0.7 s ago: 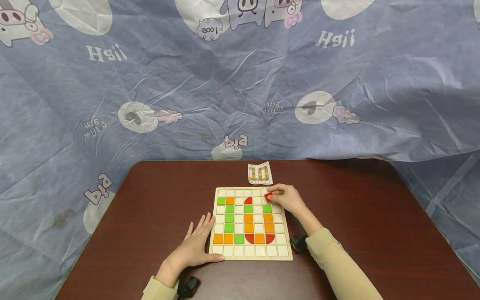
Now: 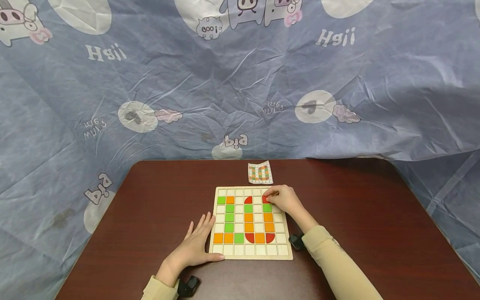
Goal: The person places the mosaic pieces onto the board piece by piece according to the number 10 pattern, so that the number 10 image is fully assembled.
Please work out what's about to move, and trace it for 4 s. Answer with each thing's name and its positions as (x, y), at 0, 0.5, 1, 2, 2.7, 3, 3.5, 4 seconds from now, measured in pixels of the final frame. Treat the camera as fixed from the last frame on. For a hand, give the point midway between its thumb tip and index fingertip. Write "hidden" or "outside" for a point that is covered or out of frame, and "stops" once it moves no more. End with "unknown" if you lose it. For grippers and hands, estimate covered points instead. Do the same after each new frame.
orange square mosaic piece: (315, 251) (315, 251) (315, 251) (316, 252) (317, 250) (316, 251) (308, 238) (286, 214)
right hand: (274, 198) (274, 199) (290, 203) (319, 248) (321, 254) (322, 255) (314, 241) (294, 216)

